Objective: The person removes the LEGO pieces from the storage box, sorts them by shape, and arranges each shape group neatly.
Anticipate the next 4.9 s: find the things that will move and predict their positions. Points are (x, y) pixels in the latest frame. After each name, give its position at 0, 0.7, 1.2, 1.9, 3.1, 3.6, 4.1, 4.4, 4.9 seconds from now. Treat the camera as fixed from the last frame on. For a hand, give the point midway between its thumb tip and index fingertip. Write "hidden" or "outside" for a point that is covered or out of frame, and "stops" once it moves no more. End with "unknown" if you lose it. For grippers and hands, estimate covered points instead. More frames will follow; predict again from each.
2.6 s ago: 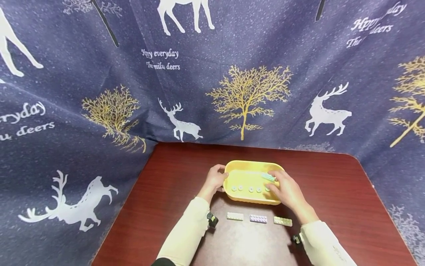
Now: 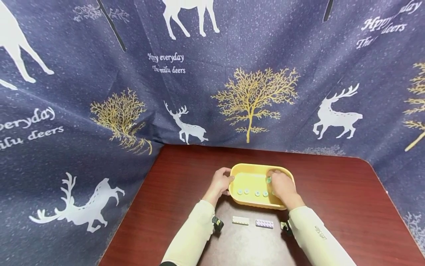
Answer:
green rectangular LEGO brick: (270, 180) (269, 180) (273, 182) (277, 184) (296, 200) (303, 207) (309, 217) (312, 223) (316, 230)
right hand: (271, 181) (269, 181) (271, 182) (272, 183) (289, 199) (296, 205) (302, 215) (306, 220) (310, 228)

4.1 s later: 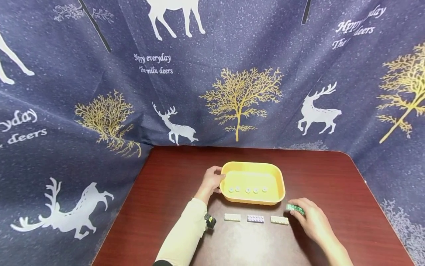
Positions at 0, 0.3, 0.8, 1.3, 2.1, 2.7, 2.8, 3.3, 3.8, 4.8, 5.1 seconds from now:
green rectangular LEGO brick: (296, 209) (299, 214) (304, 221) (303, 222) (302, 222) (299, 222) stops
right hand: (290, 207) (294, 213) (298, 220) (296, 222) (296, 222) (292, 205) (289, 203) (278, 193) (269, 189) (261, 187) (261, 186)

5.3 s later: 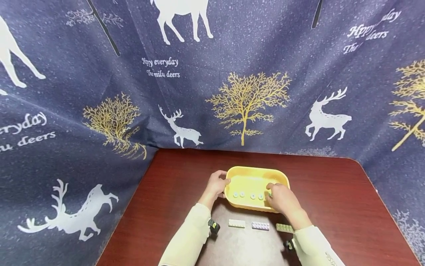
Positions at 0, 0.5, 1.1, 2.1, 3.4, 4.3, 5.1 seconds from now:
small round green LEGO piece: (270, 195) (269, 193) (268, 192) (268, 193) (263, 195) (253, 205) (244, 220)
right hand: (267, 193) (269, 197) (270, 196) (263, 194) (259, 196) (250, 208) (241, 223)

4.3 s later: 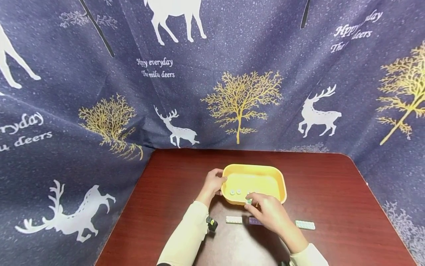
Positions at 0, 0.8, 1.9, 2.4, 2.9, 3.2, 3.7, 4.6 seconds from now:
small round green LEGO piece: (249, 201) (240, 215) (235, 232) (235, 234) stops
right hand: (246, 204) (237, 219) (232, 236) (233, 239) (232, 240) (232, 239) (235, 224) (251, 196)

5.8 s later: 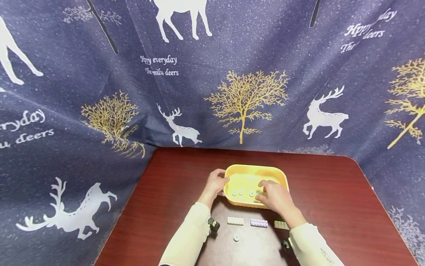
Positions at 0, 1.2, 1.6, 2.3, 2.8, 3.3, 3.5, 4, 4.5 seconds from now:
small round green LEGO piece: (259, 194) (259, 193) (261, 191) (261, 188) (261, 190) (258, 195) (257, 197) (255, 208) (252, 223)
right hand: (257, 193) (259, 197) (261, 194) (261, 189) (260, 192) (257, 197) (256, 200) (254, 212) (250, 226)

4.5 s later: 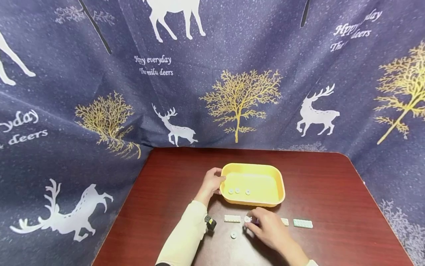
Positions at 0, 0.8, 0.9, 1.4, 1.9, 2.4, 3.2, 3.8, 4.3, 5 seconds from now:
small round green LEGO piece: (248, 219) (247, 231) (247, 232) (247, 235) stops
right hand: (246, 223) (246, 236) (246, 237) (245, 239) (246, 240) (247, 238) (249, 205) (249, 193) (248, 190) (245, 190)

